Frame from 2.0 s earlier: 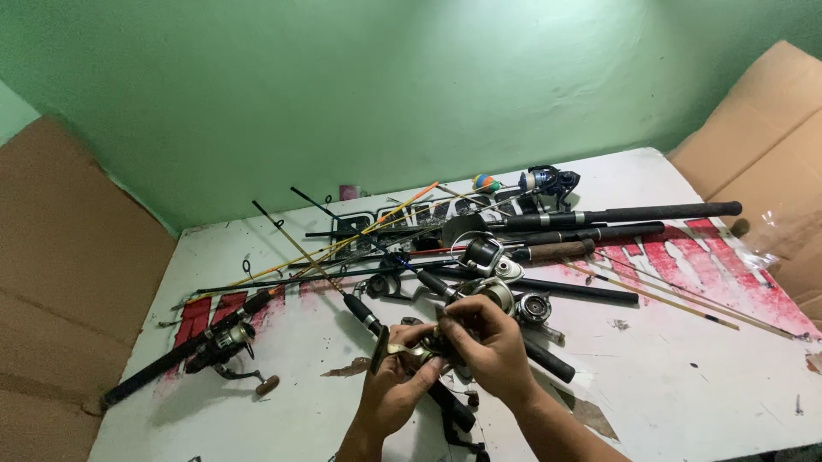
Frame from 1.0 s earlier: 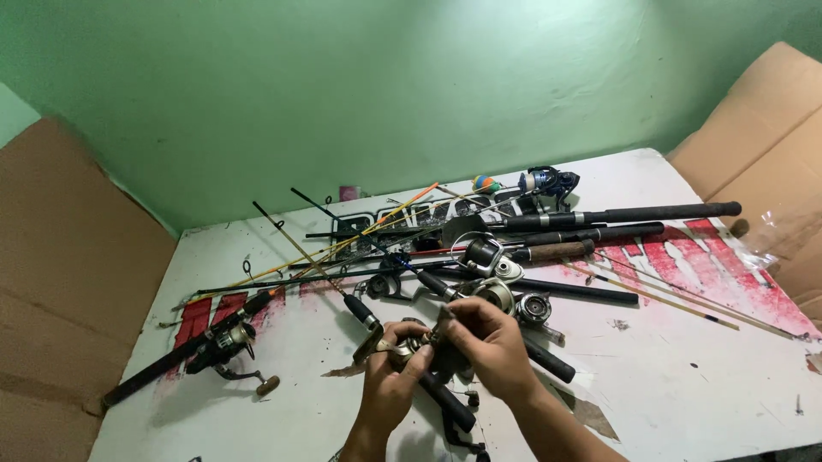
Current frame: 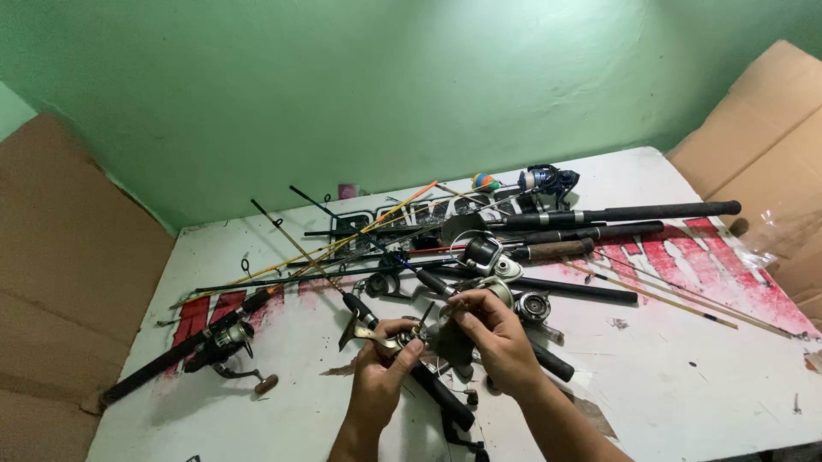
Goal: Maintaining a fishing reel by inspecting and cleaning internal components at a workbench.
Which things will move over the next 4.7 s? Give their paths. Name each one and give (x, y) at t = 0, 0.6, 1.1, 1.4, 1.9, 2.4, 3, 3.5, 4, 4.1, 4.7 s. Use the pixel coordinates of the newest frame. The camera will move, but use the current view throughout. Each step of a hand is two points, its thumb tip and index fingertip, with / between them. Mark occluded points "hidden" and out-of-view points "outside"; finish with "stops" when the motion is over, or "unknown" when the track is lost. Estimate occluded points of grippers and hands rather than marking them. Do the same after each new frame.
gold spinning reel body: (398, 344) (405, 344) (407, 342) (408, 341) (408, 341) (408, 340) (406, 340) (408, 343) (414, 348) (414, 350) (412, 335)
left hand: (416, 347)/(419, 330) (418, 350)/(413, 328) (417, 348)/(415, 332) (418, 351)/(413, 332) (418, 350)/(414, 331) (416, 351)/(413, 329) (417, 351)/(417, 321) (415, 353)/(415, 325) (415, 355)/(427, 327) (416, 355)/(428, 326) (413, 339)/(416, 298)
right hand: (462, 318)/(451, 305) (433, 350)/(423, 333) (432, 353)/(432, 340) (432, 352)/(432, 345) (434, 352)/(432, 331) (434, 350)/(436, 343) (434, 349)/(438, 345) (438, 345)/(434, 342) (436, 356)/(421, 344) (435, 356)/(425, 346) (438, 339)/(427, 324)

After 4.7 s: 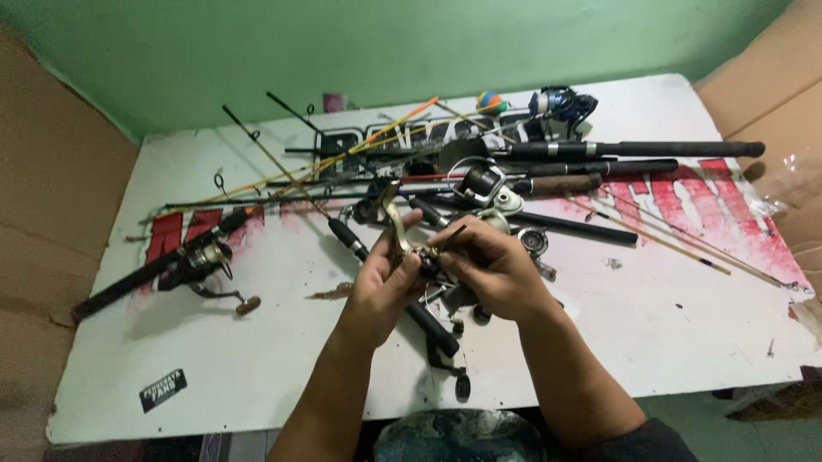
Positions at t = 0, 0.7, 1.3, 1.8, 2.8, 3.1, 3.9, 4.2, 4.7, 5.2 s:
small dark gray cleaning sheet: (459, 263) (451, 276) (458, 261) (463, 258) (461, 276) (462, 275) (452, 282) (459, 274) (456, 286) (455, 288)
left hand: (415, 261)/(420, 216) (410, 276)/(412, 217) (414, 267)/(400, 223) (401, 267)/(396, 218) (420, 276)/(411, 228) (427, 278)/(414, 233) (407, 260)/(404, 242) (422, 267)/(413, 241) (407, 260)/(409, 244) (398, 252)/(420, 246)
right hand: (444, 261)/(433, 245) (439, 273)/(429, 259) (468, 255)/(479, 226) (461, 252)/(464, 235) (442, 265)/(439, 246) (439, 260)/(435, 243) (430, 268)/(426, 254) (438, 259)/(437, 247) (432, 275)/(428, 259) (445, 263)/(441, 242)

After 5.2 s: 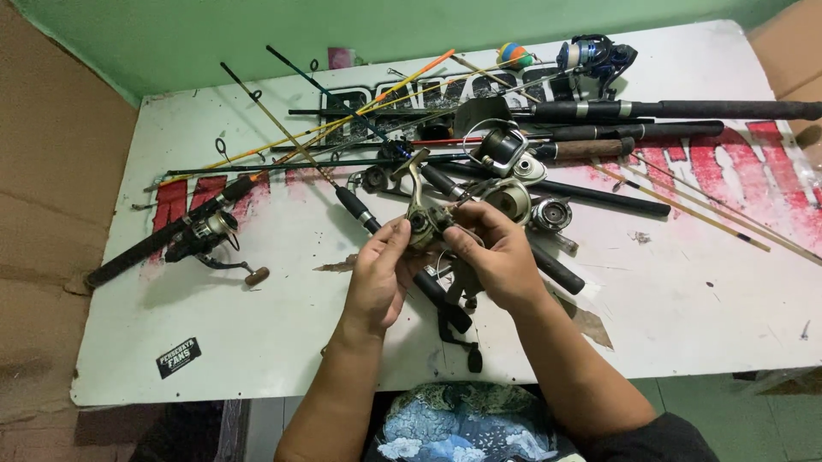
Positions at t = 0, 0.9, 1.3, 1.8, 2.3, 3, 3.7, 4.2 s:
gold spinning reel body: (423, 227) (428, 223) (422, 223) (418, 224) (428, 227) (420, 225) (447, 216) (458, 203)
small dark gray cleaning sheet: (464, 263) (463, 257) (461, 252) (460, 249) (464, 247) (461, 247) (489, 235) (501, 228)
left hand: (402, 224)/(427, 217) (411, 240)/(415, 222) (417, 242)/(417, 219) (412, 242)/(417, 218) (422, 249)/(420, 219) (418, 249)/(415, 219) (447, 239)/(447, 207) (457, 231)/(454, 198)
right hand: (453, 236)/(449, 213) (461, 228)/(462, 210) (438, 240)/(431, 219) (440, 238)/(436, 217) (448, 231)/(440, 215) (445, 236)/(434, 214) (480, 217)/(475, 201) (495, 217)/(488, 192)

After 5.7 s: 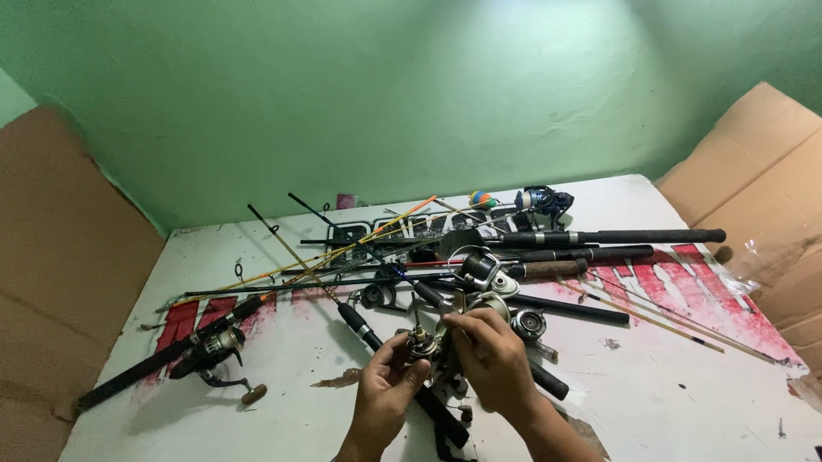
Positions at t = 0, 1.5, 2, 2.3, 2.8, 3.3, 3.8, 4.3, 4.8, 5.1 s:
gold spinning reel body: (425, 345) (426, 344) (426, 346) (423, 343) (423, 336) (414, 332) stops
small dark gray cleaning sheet: (462, 346) (463, 338) (463, 336) (453, 355) (442, 367) stops
left hand: (426, 366)/(421, 335) (429, 368)/(422, 336) (432, 372)/(422, 335) (427, 370)/(417, 332) (426, 360)/(415, 329) (419, 354)/(404, 330) (422, 354)/(402, 319) stops
right hand: (454, 336)/(446, 319) (456, 330)/(451, 309) (457, 327)/(453, 309) (448, 344)/(440, 328) (448, 358)/(443, 341) (435, 363)/(433, 348) stops

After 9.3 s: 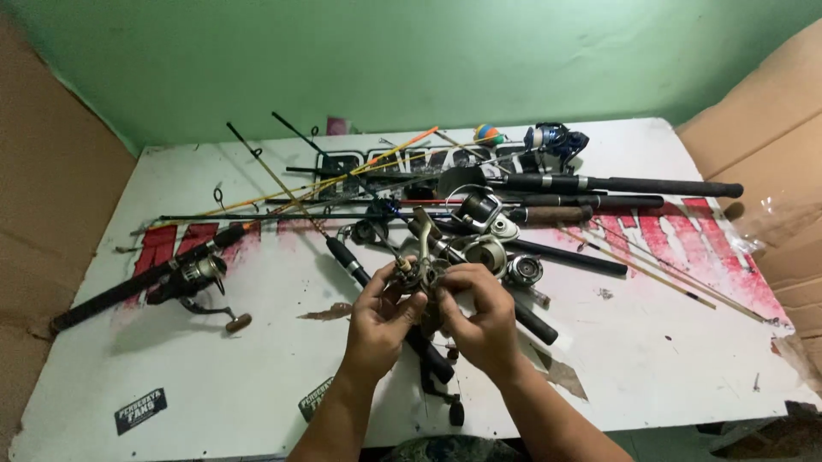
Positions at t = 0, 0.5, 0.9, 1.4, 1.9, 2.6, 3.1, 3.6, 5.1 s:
left hand: (424, 300)/(416, 261) (424, 305)/(417, 265) (419, 302)/(415, 263) (418, 301)/(412, 264) (419, 306)/(412, 268) (422, 308)/(414, 270) (412, 298)/(408, 264) (414, 298)/(401, 269) (394, 285)/(400, 272)
right hand: (441, 296)/(442, 282) (440, 300)/(440, 284) (432, 311)/(431, 300) (434, 310)/(431, 302) (434, 310)/(433, 306) (438, 301)/(435, 285) (429, 307)/(430, 295) (420, 317)/(426, 290) (433, 305)/(429, 288)

